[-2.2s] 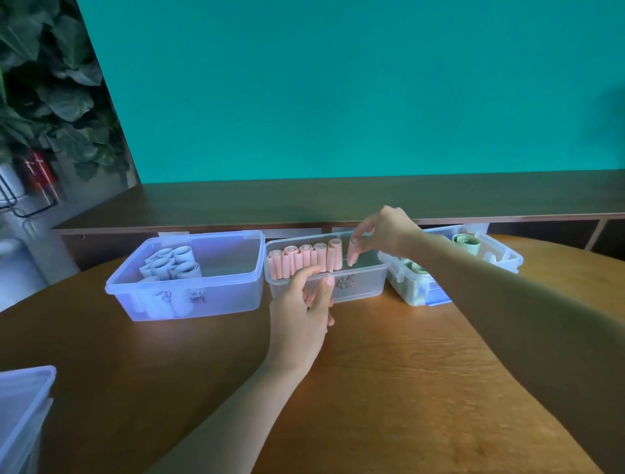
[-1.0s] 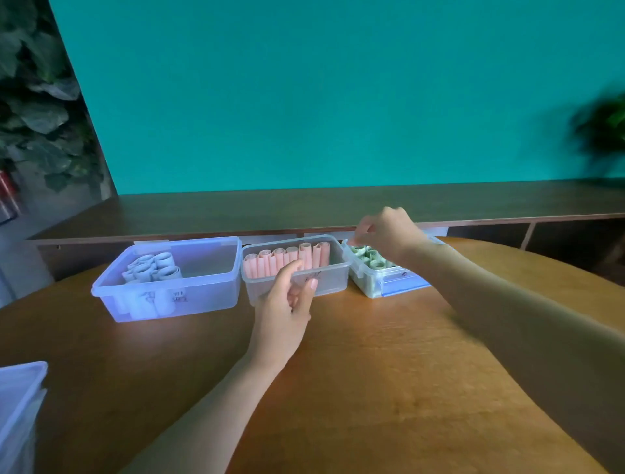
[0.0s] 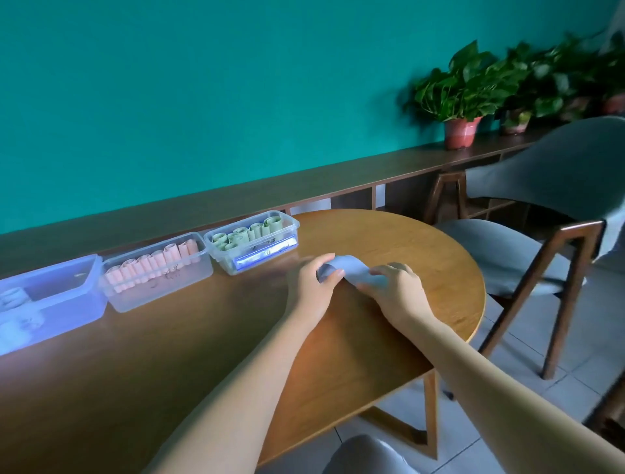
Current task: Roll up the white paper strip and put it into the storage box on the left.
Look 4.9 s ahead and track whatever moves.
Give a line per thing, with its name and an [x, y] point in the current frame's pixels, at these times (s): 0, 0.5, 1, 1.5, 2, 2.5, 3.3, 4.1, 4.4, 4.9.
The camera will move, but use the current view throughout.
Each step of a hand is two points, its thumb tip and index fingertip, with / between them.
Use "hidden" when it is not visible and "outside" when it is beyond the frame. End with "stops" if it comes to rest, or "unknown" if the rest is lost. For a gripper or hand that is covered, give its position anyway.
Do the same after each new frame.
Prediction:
white paper strip: [353, 270] [349, 281] [348, 291] [198, 378] outside outside [134, 398] [77, 403] [49, 425] [56, 420]
left hand: [340, 269]/[334, 254] [360, 299]/[352, 289] [325, 269]/[329, 273] [107, 113]/[102, 106] outside [64, 350]/[66, 350] [97, 315]/[100, 311] [81, 413]/[87, 397] [95, 472]/[91, 466] [96, 462]/[91, 464]
right hand: [359, 283]/[369, 271] [372, 305]/[367, 300] [362, 265]/[355, 263] [163, 108]/[174, 92] outside [91, 340]/[96, 329] [118, 310]/[122, 305] [111, 418]/[110, 411] [108, 470]/[114, 453] [120, 456]/[129, 460]

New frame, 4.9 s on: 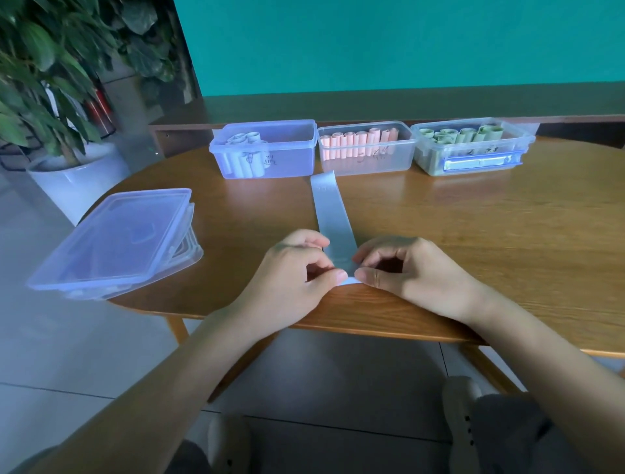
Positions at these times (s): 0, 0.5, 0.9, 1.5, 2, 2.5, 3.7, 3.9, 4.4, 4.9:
white paper strip: [334, 225] [335, 227] [334, 227] [333, 225] [333, 220] [332, 216] [350, 229] [352, 229] [352, 226] [351, 222]
left hand: [340, 271]/[330, 272] [336, 275]/[341, 278] [345, 282]/[343, 280] [342, 272]/[341, 274] [342, 268]/[342, 267] [342, 262]/[341, 250] [336, 270]/[340, 267] [334, 267]/[338, 268] [332, 254]/[338, 253] [340, 255]/[341, 243]
right hand: [358, 276]/[363, 282] [359, 279]/[352, 280] [357, 283]/[351, 282] [357, 275]/[352, 278] [349, 259]/[352, 260] [351, 256]/[351, 259] [357, 275]/[351, 269] [358, 270]/[352, 269] [355, 267]/[356, 264] [358, 263]/[355, 252]

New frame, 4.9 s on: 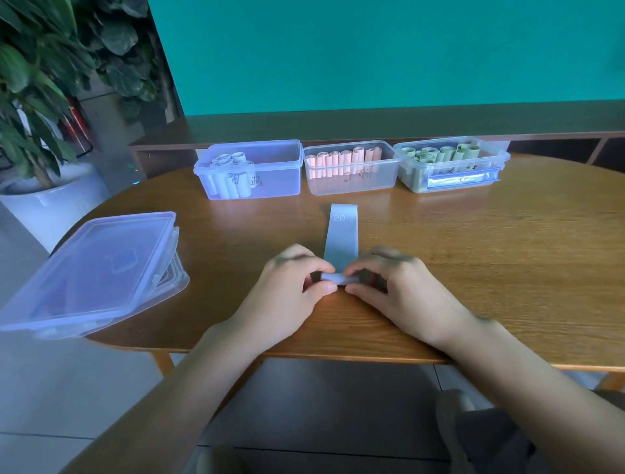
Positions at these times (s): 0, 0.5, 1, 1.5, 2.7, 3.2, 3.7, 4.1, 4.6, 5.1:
white paper strip: [342, 244] [342, 238] [342, 233] [344, 227] [347, 210] [346, 203] [342, 196] [309, 152] [245, 120] [256, 151]
left hand: [332, 278]/[332, 265] [328, 265]/[334, 260] [331, 259]/[336, 245] [333, 244]/[339, 237] [340, 204]/[345, 202] [340, 201]/[341, 191] [338, 200]/[340, 185] [302, 165]/[303, 151] [228, 124]/[227, 116] [217, 151]/[220, 148]
right hand: [350, 285]/[347, 275] [350, 273]/[344, 264] [349, 254]/[348, 252] [353, 246]/[349, 237] [352, 216]/[350, 208] [351, 211]/[353, 197] [353, 198]/[349, 187] [316, 159]/[314, 146] [255, 117]/[258, 117] [255, 149]/[262, 147]

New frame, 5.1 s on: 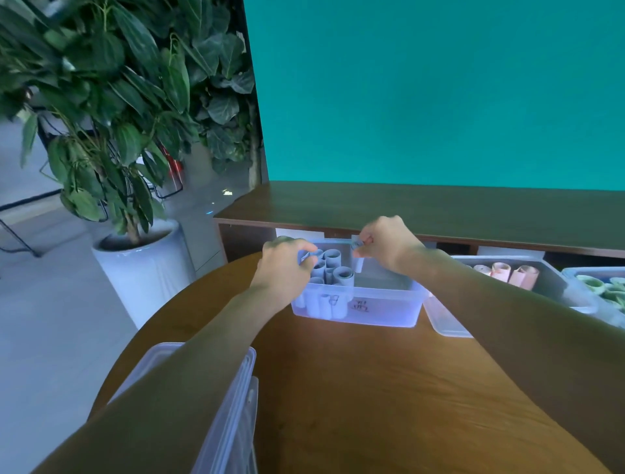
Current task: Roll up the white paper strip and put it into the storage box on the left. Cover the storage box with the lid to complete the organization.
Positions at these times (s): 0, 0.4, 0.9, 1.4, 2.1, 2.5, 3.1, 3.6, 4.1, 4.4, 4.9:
translucent purple lid: [161, 364] [161, 364] [161, 364] [161, 364] [183, 409] [182, 413] [320, 250] [357, 246] [355, 263] [332, 268] [326, 269]
purple box of white rolls: [357, 286] [357, 286] [357, 286] [357, 286] [357, 286] [357, 286] [357, 286] [357, 286] [354, 288] [331, 294] [328, 295]
left hand: [311, 255]/[314, 249] [309, 255]/[314, 251] [301, 258]/[306, 254] [194, 354]/[206, 336] outside outside [178, 203]/[196, 209] [303, 213]/[299, 208] [293, 242]/[300, 253] [272, 244]/[274, 239] [265, 247]/[272, 253]
right hand: [356, 252]/[363, 248] [353, 261]/[359, 262] [366, 254]/[364, 257] [277, 347]/[296, 378] outside outside [395, 235]/[438, 173] [422, 236]/[428, 236] [409, 249]/[433, 264] [382, 253]/[391, 254] [371, 246]/[378, 254]

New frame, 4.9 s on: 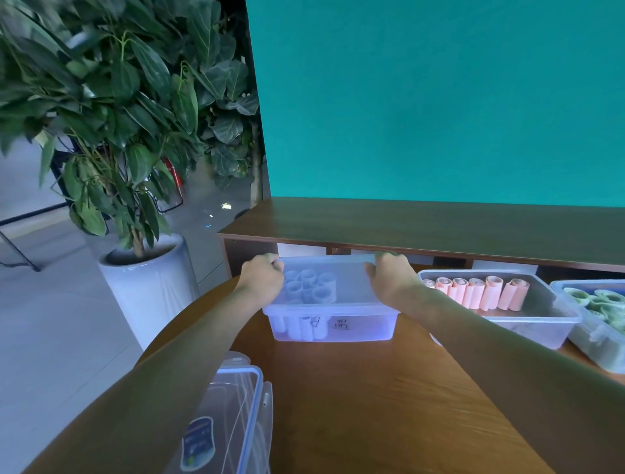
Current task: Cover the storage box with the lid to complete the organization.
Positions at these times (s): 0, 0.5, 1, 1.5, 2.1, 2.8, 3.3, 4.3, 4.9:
translucent purple lid: [330, 282] [331, 284] [330, 285] [353, 316] stops
clear clip lid with blue rim: [217, 422] [217, 422] [217, 422] [217, 422] [212, 421] [335, 319] [491, 276] [424, 225] [527, 295]
clear box of pink rolls: [498, 309] [498, 309] [498, 309] [498, 309] [498, 309] [498, 309] [498, 309] [495, 324] [554, 450]
left hand: [272, 262]/[279, 267] [269, 262]/[269, 273] [273, 256]/[272, 274] [207, 410]/[212, 381] outside [213, 467]/[213, 455] [468, 256]/[465, 273] [382, 206]/[372, 213] [504, 299]/[499, 313]
right hand: [372, 261]/[379, 268] [392, 274]/[382, 274] [384, 265]/[381, 269] [259, 398]/[259, 371] outside [448, 401]/[455, 381] outside [520, 339]/[512, 340] outside

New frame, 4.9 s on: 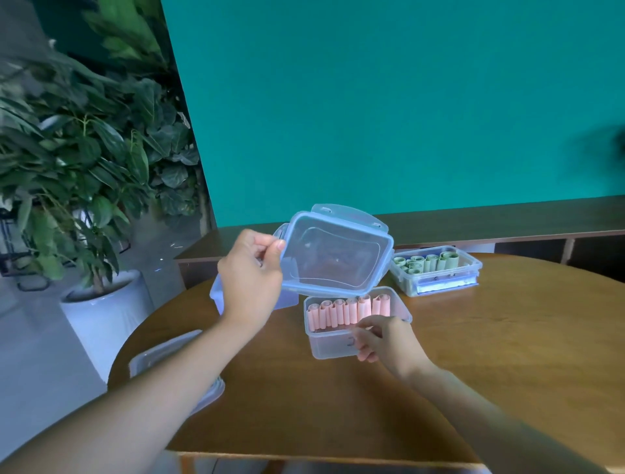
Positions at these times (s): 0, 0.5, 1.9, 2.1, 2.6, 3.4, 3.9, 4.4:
clear clip lid with blue rim: [334, 253] [357, 263] [360, 318] stops
clear box of pink rolls: [354, 324] [360, 346] stops
left hand: [276, 240]/[274, 244] [279, 259]/[278, 261] [308, 309]/[299, 305] [308, 310]/[301, 304] [311, 320]/[300, 308] [316, 334]/[302, 315] [314, 330]/[301, 316] [316, 339]/[304, 324]
right hand: [357, 330]/[355, 334] [398, 327]/[406, 299] [399, 304]/[396, 311] [398, 303]/[397, 309] [397, 313]/[404, 318] [405, 333]/[411, 330] [410, 326]/[415, 325] [411, 334]/[414, 327]

